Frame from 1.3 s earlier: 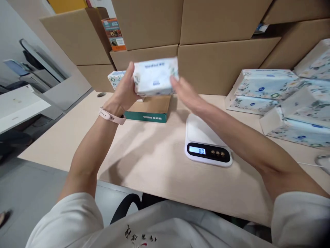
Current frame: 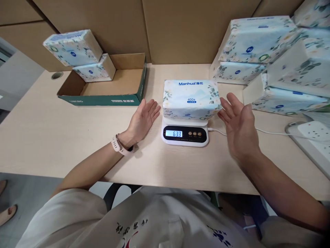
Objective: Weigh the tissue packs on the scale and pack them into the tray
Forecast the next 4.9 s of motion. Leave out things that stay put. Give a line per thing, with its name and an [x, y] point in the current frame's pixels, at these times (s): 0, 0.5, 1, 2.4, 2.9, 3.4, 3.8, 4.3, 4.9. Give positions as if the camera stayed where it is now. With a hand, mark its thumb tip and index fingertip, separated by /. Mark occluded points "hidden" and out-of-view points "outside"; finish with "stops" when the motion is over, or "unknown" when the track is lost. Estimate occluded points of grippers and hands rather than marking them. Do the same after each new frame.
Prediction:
floral Manhua tissue pack: [191, 99] [191, 99] [191, 99] [191, 99] [191, 99] [242, 70] [242, 78] [238, 94] [237, 92]
left hand: [144, 97]/[157, 98] [145, 97]/[157, 97] [143, 97]/[155, 97] [146, 96]/[157, 96] [146, 93]/[158, 90] [226, 54]/[235, 32] [241, 62]/[239, 62] [225, 89]/[209, 71] [178, 88]/[174, 78]
right hand: [251, 100]/[225, 92] [251, 102]/[221, 93] [246, 102]/[222, 94] [240, 105]/[220, 94] [228, 107]/[218, 92] [262, 93]/[267, 75] [236, 99]/[241, 89] [215, 112]/[210, 106] [201, 121]/[201, 108]

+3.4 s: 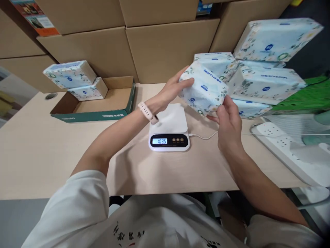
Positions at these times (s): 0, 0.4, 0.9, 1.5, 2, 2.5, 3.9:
floral Manhua tissue pack: [203, 89] [208, 93] [209, 105] stops
floral Manhua tissue pack with barcode: [70, 74] [70, 74] [70, 74] [70, 74] [70, 74] [67, 67] [161, 118]
left hand: [190, 79]/[195, 65] [205, 82]/[206, 82] [198, 102]/[187, 89] [160, 103]/[158, 95] [30, 43]/[42, 47] [27, 54]/[56, 57] [102, 123]/[117, 116]
right hand: [218, 104]/[223, 91] [206, 109]/[211, 102] [190, 120]/[188, 116] [181, 128]/[182, 118] [108, 68]/[112, 74] [74, 45]/[72, 59] [221, 128]/[200, 116]

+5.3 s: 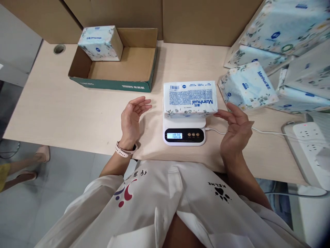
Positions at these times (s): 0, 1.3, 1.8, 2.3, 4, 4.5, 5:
floral Manhua tissue pack with barcode: [190, 99] [190, 99] [190, 99] [194, 93] [294, 66] stops
left hand: [130, 100]/[145, 99] [132, 101]/[147, 99] [132, 101]/[145, 100] [172, 93]/[187, 87] unknown
right hand: [250, 122]/[226, 105] [246, 122]/[223, 106] [245, 122]/[227, 105] [211, 117]/[222, 92] unknown

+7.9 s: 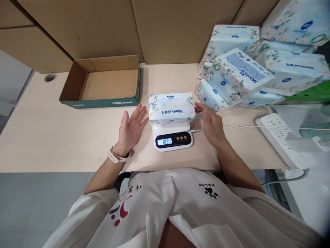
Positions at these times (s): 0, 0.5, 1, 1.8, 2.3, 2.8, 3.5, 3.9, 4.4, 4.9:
floral Manhua tissue pack: [172, 108] [172, 108] [175, 106] [262, 42] [255, 47] stops
floral Manhua tissue pack: [231, 41] [231, 41] [231, 41] [231, 41] [223, 41] [217, 40] outside [165, 105] [170, 112] [170, 112]
left hand: [126, 107]/[145, 103] [131, 113]/[146, 103] [164, 118]/[162, 94] [202, 28]/[204, 24] [200, 14]/[198, 21] [217, 36]/[214, 42] outside [160, 117]/[157, 95] [135, 110]/[142, 99] [129, 110]/[139, 100]
right hand: [204, 109]/[193, 104] [203, 109]/[191, 102] [184, 125]/[193, 97] [271, 61]/[291, 29] outside unknown

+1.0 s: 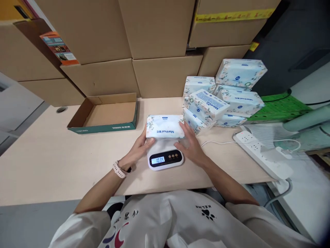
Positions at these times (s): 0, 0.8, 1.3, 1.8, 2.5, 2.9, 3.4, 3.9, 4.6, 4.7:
floral Manhua tissue pack: [165, 127] [212, 88] [210, 90] stops
floral Manhua tissue pack: [199, 85] [199, 85] [195, 84] [193, 84] [179, 55] [157, 127] [161, 132] stops
left hand: [156, 137]/[155, 119] [178, 79]/[180, 77] [176, 73]/[176, 76] [191, 82]/[190, 85] [164, 59]/[165, 52] [152, 135]/[151, 120] [133, 132]/[139, 124] [128, 132]/[136, 125] [130, 133]/[138, 125] [131, 133]/[139, 125]
right hand: [174, 143]/[178, 121] [218, 98]/[224, 83] [211, 47]/[210, 62] unknown

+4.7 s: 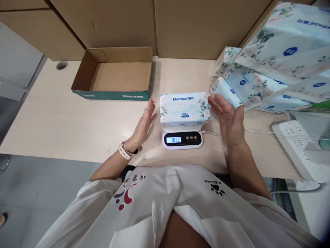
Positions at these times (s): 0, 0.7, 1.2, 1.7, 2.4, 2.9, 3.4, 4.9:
floral Manhua tissue pack: [290, 41] [290, 41] [290, 41] [290, 41] [290, 41] [290, 41] [298, 43] [183, 101]
floral Manhua tissue pack: [185, 109] [185, 109] [184, 110] [168, 97] [91, 64] [93, 60] stops
left hand: [146, 106]/[153, 95] [156, 110]/[155, 95] [157, 114]/[155, 95] [161, 118]/[141, 78] [122, 79]/[115, 60] [160, 38]/[156, 29] [236, 55]/[247, 21] [151, 110]/[156, 97]
right hand: [244, 102]/[211, 92] [230, 105]/[205, 99] [228, 104]/[205, 99] [197, 108]/[193, 84] [152, 93]/[147, 85] outside [296, 80]/[272, 61] [217, 110]/[205, 101]

